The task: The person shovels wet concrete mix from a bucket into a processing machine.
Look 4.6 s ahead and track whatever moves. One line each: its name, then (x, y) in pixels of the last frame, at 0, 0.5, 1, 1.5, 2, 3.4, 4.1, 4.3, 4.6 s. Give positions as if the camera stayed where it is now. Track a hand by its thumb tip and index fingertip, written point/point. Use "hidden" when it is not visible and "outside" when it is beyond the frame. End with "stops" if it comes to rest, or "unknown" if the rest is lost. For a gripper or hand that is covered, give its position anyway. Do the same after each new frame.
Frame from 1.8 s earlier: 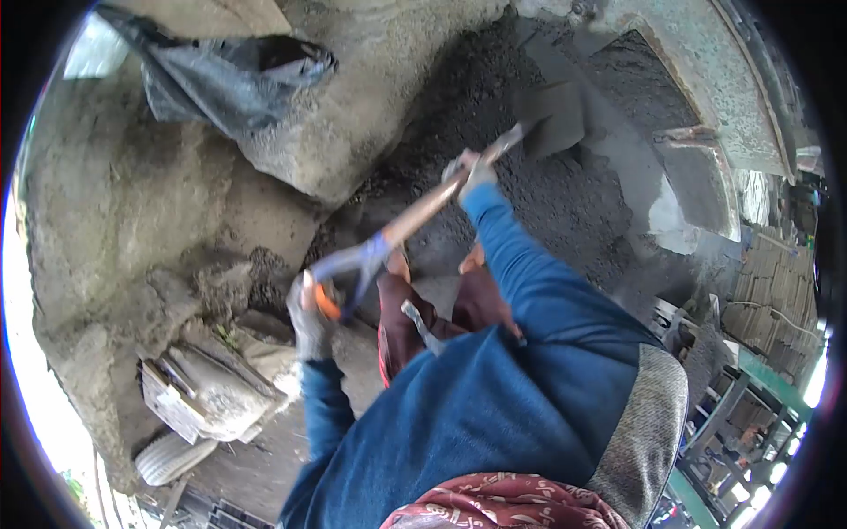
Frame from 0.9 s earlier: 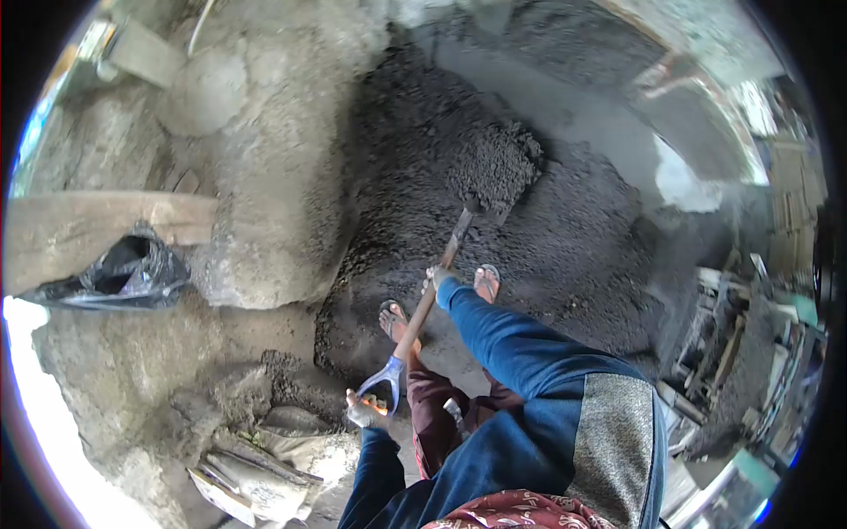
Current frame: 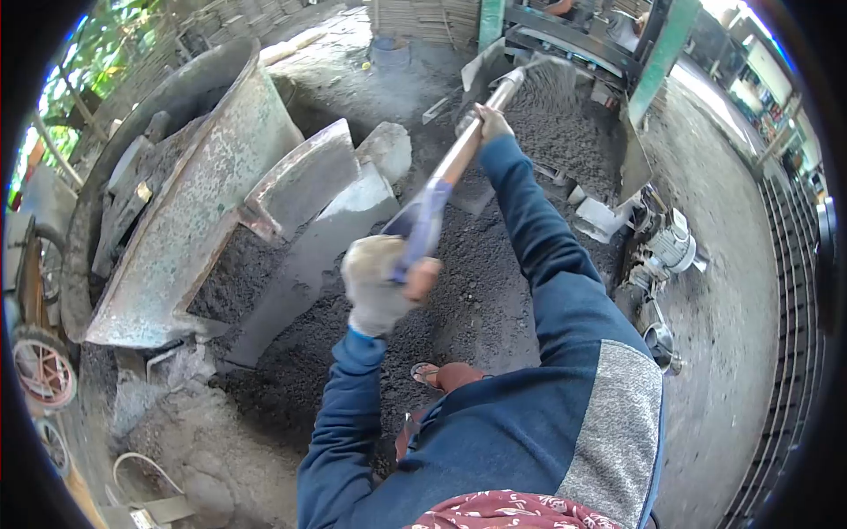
shovel with wooden shaft and blue-orange D-grip: (466, 145) (566, 201) (567, 197) (599, 195) (580, 251) (585, 196) (582, 283) (589, 223) (595, 164)
left hand: (431, 263)/(406, 247) (361, 426)/(367, 431) (417, 335)/(426, 343) (616, 212)/(611, 219) (606, 222)/(601, 230) (603, 170)/(597, 171) (610, 264)/(604, 264) (604, 205)/(599, 204) (603, 140)/(599, 140)
right hand: (477, 103)/(476, 110) (575, 290)/(569, 285) (563, 315)/(563, 307) (608, 340)/(612, 325) (603, 427)/(610, 421) (593, 367)/(594, 366) (556, 474)/(552, 475) (570, 391)/(567, 394) (597, 272)/(597, 274)

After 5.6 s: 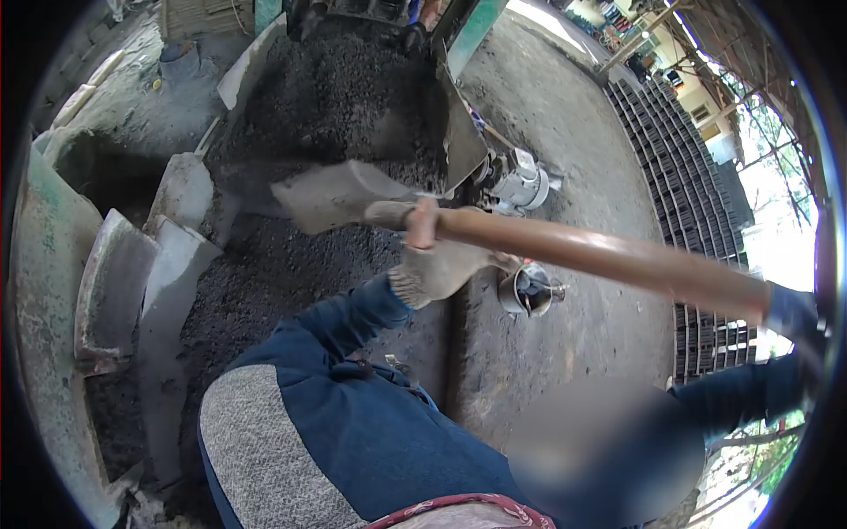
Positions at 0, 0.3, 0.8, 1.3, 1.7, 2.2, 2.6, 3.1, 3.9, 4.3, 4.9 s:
shovel with wooden shaft and blue-orange D-grip: (496, 233) (428, 84) (411, 189) (425, 350) (430, 290) (422, 240) (424, 254) (443, 345) (449, 428) (409, 324) (363, 276)
left hand: (423, 186)/(497, 211) (350, 77)/(388, 80) (414, 152)/(422, 169) (415, 322)/(419, 329) (424, 298)/(423, 299) (412, 241)/(409, 243) (419, 259)/(414, 260) (446, 368)/(446, 368) (458, 444)/(455, 445) (411, 351)/(411, 361) (357, 311)/(345, 320)

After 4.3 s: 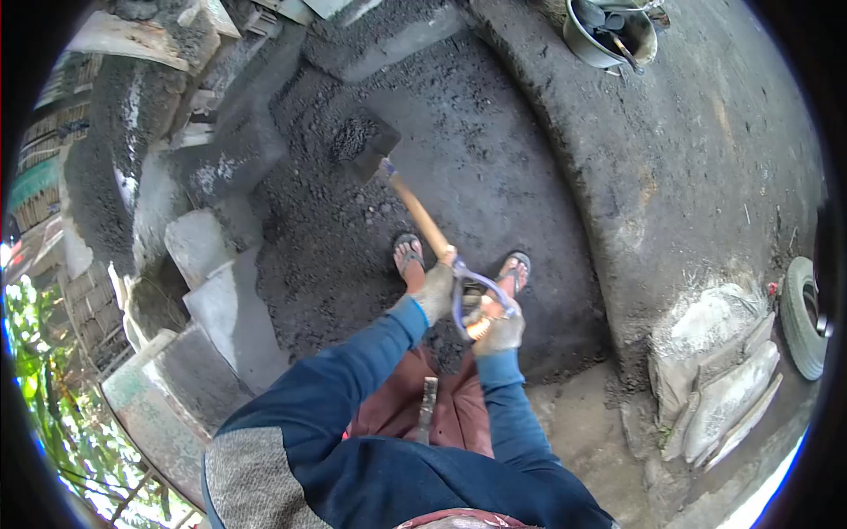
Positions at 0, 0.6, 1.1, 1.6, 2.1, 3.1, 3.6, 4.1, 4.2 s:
shovel with wooden shaft and blue-orange D-grip: (417, 214) (359, 163) (471, 290) (442, 329) (434, 447) (416, 430) (461, 480) (490, 439) (465, 430)
left hand: (453, 248)/(461, 262) (370, 219)/(374, 233) (484, 277)/(483, 280) (485, 384)/(488, 390) (432, 415)/(435, 422) outside (560, 498)/(559, 494) (578, 477)/(580, 469) (540, 475)/(544, 468)
right hand: (483, 302)/(486, 292) (416, 237)/(420, 232) (541, 393)/(544, 394) (596, 411)/(596, 407) (616, 434)/(617, 419) (376, 425)/(377, 429) (428, 461)/(430, 460) (475, 443)/(478, 442) (459, 422)/(459, 421)

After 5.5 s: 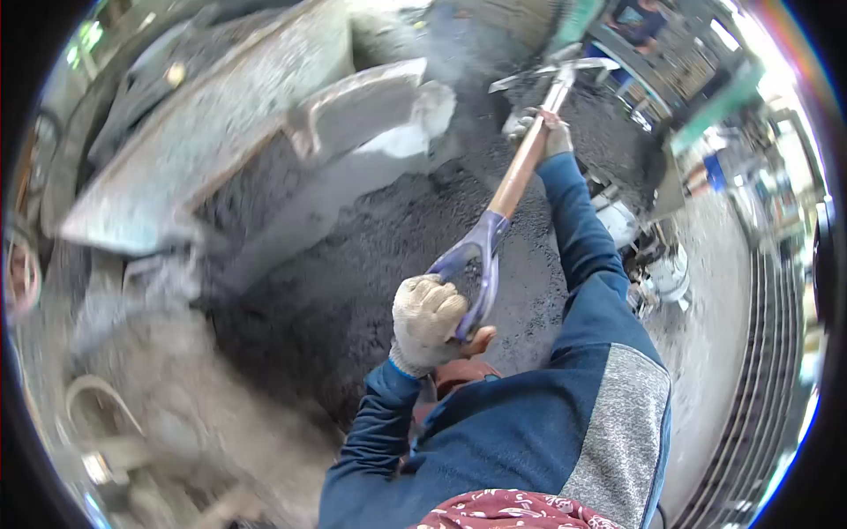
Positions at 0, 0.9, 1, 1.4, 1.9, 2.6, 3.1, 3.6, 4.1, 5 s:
shovel with wooden shaft and blue-orange D-grip: (525, 159) (407, 473) (381, 443) (391, 421) (433, 303) (588, 144) (503, 207) (444, 444) (407, 397) (528, 189)
left hand: (487, 326)/(456, 308) outside (409, 524)/(416, 518) (416, 514)/(428, 508) (363, 433)/(382, 435) (533, 249)/(528, 236) (376, 352)/(405, 351) outside (421, 480)/(432, 477) (417, 352)/(426, 346)
right hand: (541, 111)/(533, 113) (402, 474)/(404, 476) (378, 444)/(381, 445) (388, 416)/(388, 419) (427, 295)/(426, 298) (584, 130)/(582, 130) (498, 189)/(498, 187) (433, 442)/(434, 445) (400, 397)/(401, 400) (509, 165)/(509, 172)

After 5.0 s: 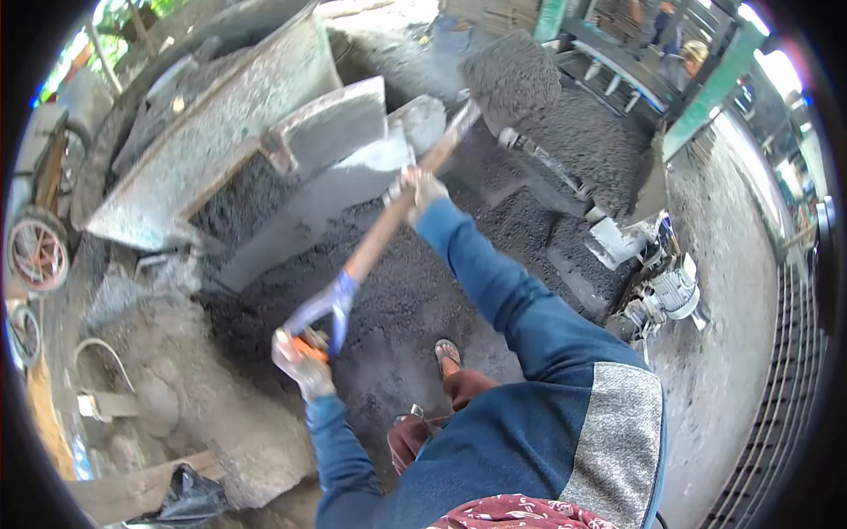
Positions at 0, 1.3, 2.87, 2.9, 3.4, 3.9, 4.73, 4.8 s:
shovel with wooden shaft and blue-orange D-grip: (413, 192) (450, 350) (467, 382) (467, 383) (536, 324) (508, 331) (597, 195) (599, 182)
left hand: (282, 334)/(304, 334) (316, 410)/(318, 394) (469, 378)/(467, 381) (470, 382)/(468, 385) (556, 369)/(548, 370) (535, 326)/(526, 332) (612, 184)/(604, 182) (611, 174)/(604, 173)
right hand: (411, 171)/(410, 178) (451, 338)/(450, 338) (491, 442)/(495, 442) (493, 449)/(496, 450) (520, 466)/(520, 466) (482, 489)/(490, 488) (582, 384)/(570, 385) (585, 363)/(573, 365)

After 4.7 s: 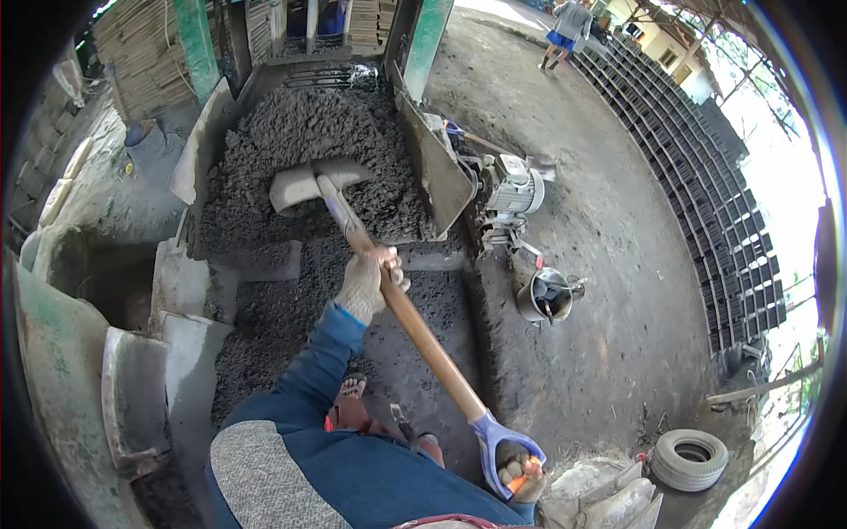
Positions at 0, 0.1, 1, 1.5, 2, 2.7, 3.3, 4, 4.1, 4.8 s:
shovel with wooden shaft and blue-orange D-grip: (389, 284) (379, 269) (462, 377) (426, 329) (428, 285) (426, 412) (374, 208) (378, 497) (379, 520) outside
left hand: (394, 249)/(383, 257) (383, 233)/(374, 240) (489, 389)/(477, 383) (436, 316)/(433, 310) (409, 211)/(412, 221) (349, 315)/(456, 333) (328, 157)/(339, 168) (336, 494)/(347, 495) (336, 510)/(346, 509) outside
right hand: (536, 462)/(526, 463) (525, 457)/(515, 458) (550, 518)/(544, 520) (505, 486)/(505, 486) (539, 454)/(540, 436) unknown

